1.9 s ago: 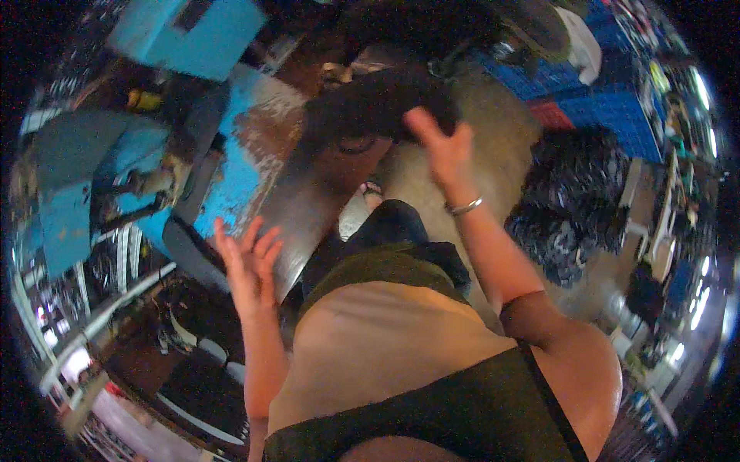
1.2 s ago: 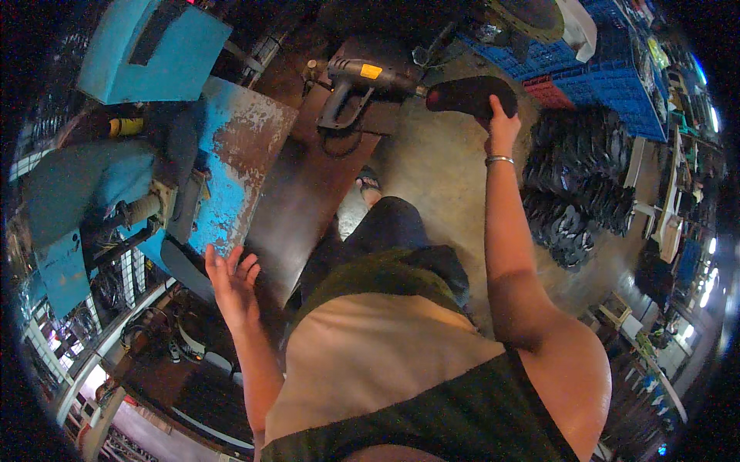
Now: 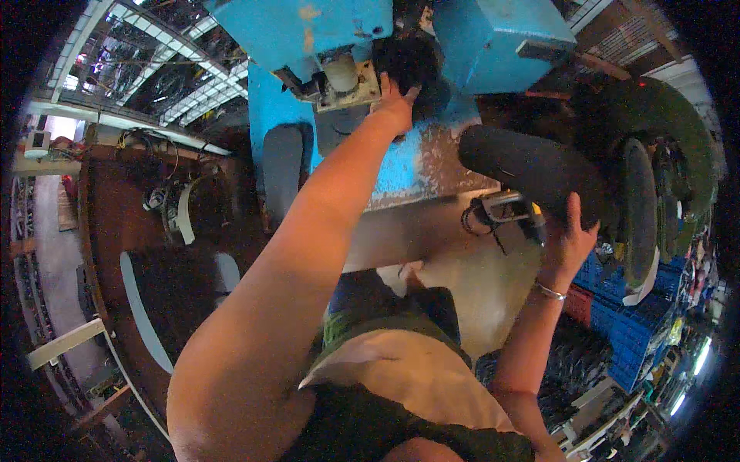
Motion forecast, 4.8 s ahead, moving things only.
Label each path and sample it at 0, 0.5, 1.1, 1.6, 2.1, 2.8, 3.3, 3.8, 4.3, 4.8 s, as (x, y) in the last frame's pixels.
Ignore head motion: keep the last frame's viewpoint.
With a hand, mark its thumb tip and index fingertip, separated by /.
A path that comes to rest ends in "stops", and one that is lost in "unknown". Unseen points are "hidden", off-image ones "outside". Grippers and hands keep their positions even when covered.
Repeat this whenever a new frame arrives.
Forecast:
dark grey foam sole: (405, 106) (398, 194) (364, 195) (278, 167) (279, 173) stops
dark grey foam sole: (534, 171) (390, 106) (391, 111) (405, 108) (403, 103) (395, 102) (395, 102) (395, 102) (395, 102) (394, 110)
dark grey foam sole: (141, 312) (141, 312) (141, 312) (141, 312) (138, 301) (524, 232) (551, 262) (556, 267) (585, 285) (531, 148)
left hand: (406, 124)/(412, 91) (387, 229)/(395, 187) (355, 244)/(341, 212) (308, 206)/(277, 181) (155, 302)/(122, 293) (395, 214)/(403, 210) (410, 214)/(409, 211) (374, 215)/(378, 212) (402, 195)/(387, 167) (426, 136)/(439, 100)
right hand: (569, 199)/(583, 190) (431, 98)/(442, 96) (428, 100)/(436, 99) (432, 101)/(438, 98) (437, 100)/(441, 102) (531, 255)/(537, 243) (559, 267)/(560, 271) (567, 272)/(568, 276) (592, 289)/(592, 300) (574, 182)/(585, 173)

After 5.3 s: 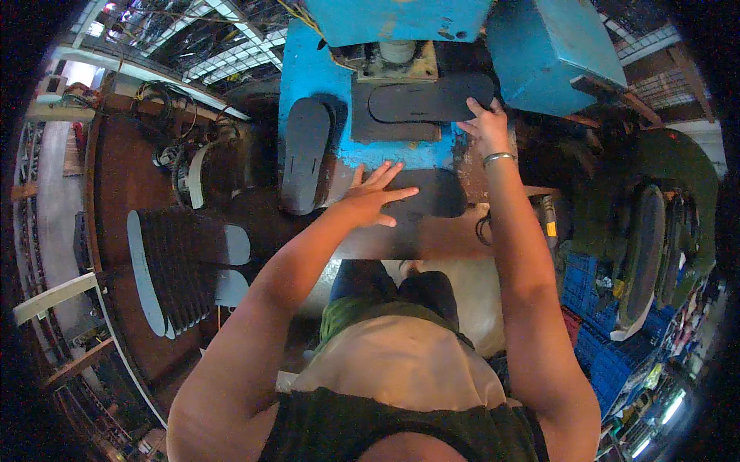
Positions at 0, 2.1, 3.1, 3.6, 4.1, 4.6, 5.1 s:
dark grey foam sole: (410, 193) (304, 153) stops
dark grey foam sole: (431, 99) (437, 104) (437, 104) (437, 104) (437, 104) (425, 189) (418, 196)
dark grey foam sole: (145, 275) (417, 238) (570, 303) (561, 292) (591, 269) (467, 103) (429, 104)
left hand: (391, 229)/(418, 192) (351, 205)/(382, 208) (386, 202)/(387, 195) (377, 201)/(379, 195) (452, 165)/(460, 130) (440, 218)/(464, 185) (395, 222)/(409, 187)
right hand: (469, 98)/(474, 95) (432, 291)/(439, 244) (571, 311)/(564, 309) (566, 299)/(561, 299) (592, 297)/(599, 297) (519, 121)/(520, 122) (472, 110)/(476, 112)

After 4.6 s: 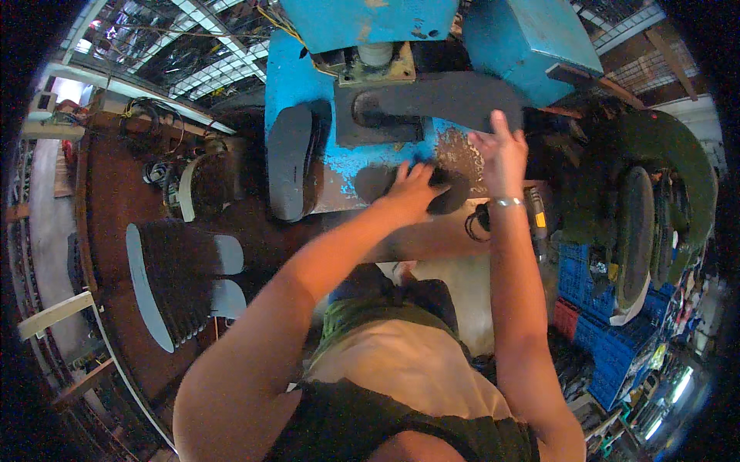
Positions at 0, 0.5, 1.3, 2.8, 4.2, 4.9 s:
dark grey foam sole: (412, 188) (406, 195) (287, 147) (289, 160) stops
dark grey foam sole: (445, 99) (411, 106) (422, 110) (424, 105) (424, 105) (398, 195)
dark grey foam sole: (145, 289) (145, 289) (145, 289) (586, 304) (591, 279) (413, 102)
left hand: (428, 216)/(449, 182) (384, 224)/(396, 188) (314, 203)/(281, 181) (374, 214)/(375, 204) (427, 179)/(428, 143) (395, 226)/(412, 186)
right hand: (498, 114)/(500, 116) (452, 109)/(457, 111) (455, 109)/(461, 116) (578, 303)/(577, 305) (588, 286)/(594, 288) (456, 103)/(463, 95)

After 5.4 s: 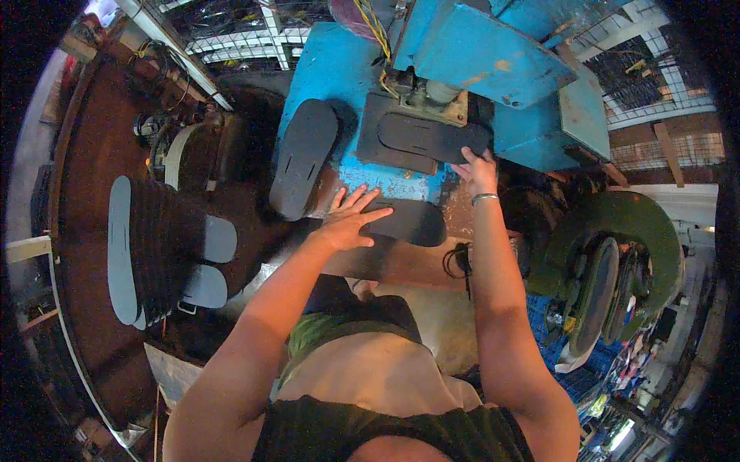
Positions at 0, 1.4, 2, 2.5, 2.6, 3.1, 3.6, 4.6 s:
dark grey foam sole: (391, 221) (305, 156) stops
dark grey foam sole: (432, 137) (438, 139) (438, 139) (438, 139) (438, 139) (438, 139) (438, 139) (395, 217)
dark grey foam sole: (121, 251) (69, 222) (529, 320) (503, 316) (507, 321) (506, 319) (545, 291) (430, 140)
left hand: (369, 244)/(391, 211) (112, 236)/(59, 219) (416, 218)/(401, 197) (439, 260)/(430, 236) (429, 251)/(419, 227) (399, 241)/(391, 218) (439, 185)/(456, 157) (372, 247)/(387, 210)
right hand: (463, 147)/(468, 143) (459, 188)/(472, 173) (529, 335)/(530, 335) (510, 324)/(508, 326) (513, 331)/(512, 332) (514, 329)/(507, 336) (554, 318)/(559, 316) (461, 149)/(466, 147)

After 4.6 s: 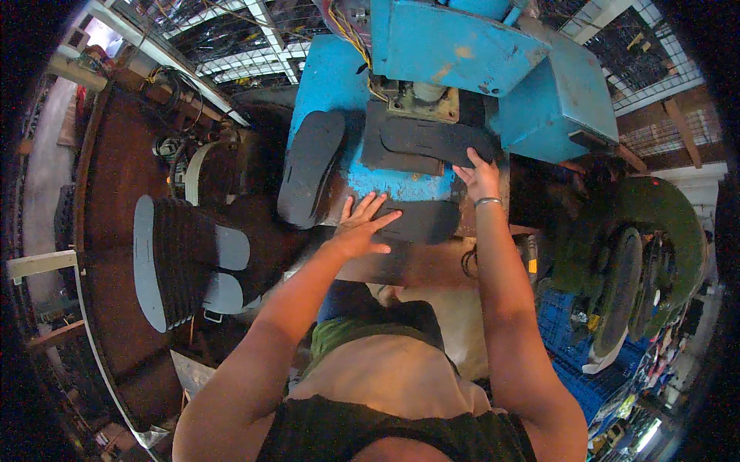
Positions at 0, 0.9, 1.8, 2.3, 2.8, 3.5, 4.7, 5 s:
dark grey foam sole: (407, 221) (306, 167) stops
dark grey foam sole: (437, 141) (453, 141) (454, 148) (454, 148) (454, 148) (454, 148) (439, 169) (414, 213)
dark grey foam sole: (147, 263) (147, 263) (421, 250) (560, 354) (543, 334) (541, 337) (534, 177) (443, 136)
left hand: (386, 252)/(399, 215) (291, 210)/(256, 180) (390, 220)/(401, 219) (380, 232)/(367, 214) (399, 232)/(396, 219) outside (451, 202)/(473, 174) (395, 243)/(416, 213)
right hand: (469, 147)/(474, 145) (476, 143)/(473, 142) (448, 293)/(455, 259) (553, 361)/(554, 362) (537, 342)/(536, 345) (544, 347)/(545, 350) (549, 210)/(556, 204) (477, 142)/(491, 144)

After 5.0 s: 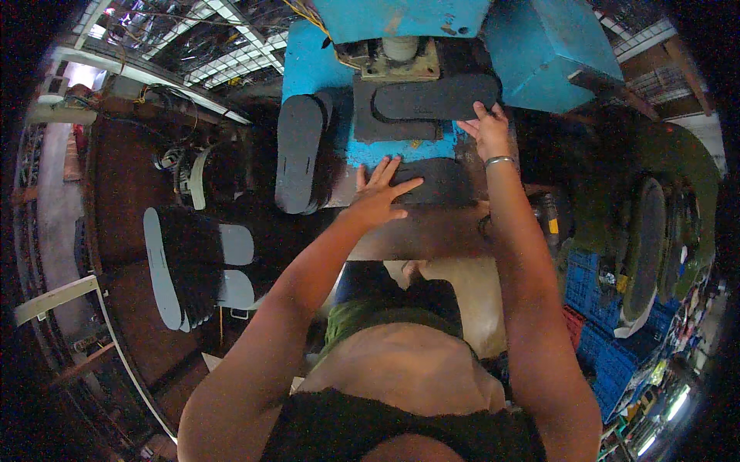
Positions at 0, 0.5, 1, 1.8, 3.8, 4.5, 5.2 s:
dark grey foam sole: (419, 182) (413, 182) (404, 199) (294, 149) stops
dark grey foam sole: (437, 98) (434, 103) (440, 103) (440, 103) (440, 103) (440, 103) (415, 181)
dark grey foam sole: (161, 269) (161, 269) (161, 269) (156, 256) (559, 294) (596, 290) (445, 101)
left hand: (404, 216)/(422, 183) (399, 218)/(414, 185) (384, 237)/(386, 202) (176, 246)/(135, 230) (379, 215)/(375, 211) (450, 179)/(451, 144) (411, 214)/(428, 180)
right hand: (475, 101)/(491, 102) (469, 107)/(486, 108) (470, 108)/(479, 107) (477, 217)/(475, 209) (566, 306)/(566, 307) (598, 304)/(604, 308) (489, 111)/(491, 108)

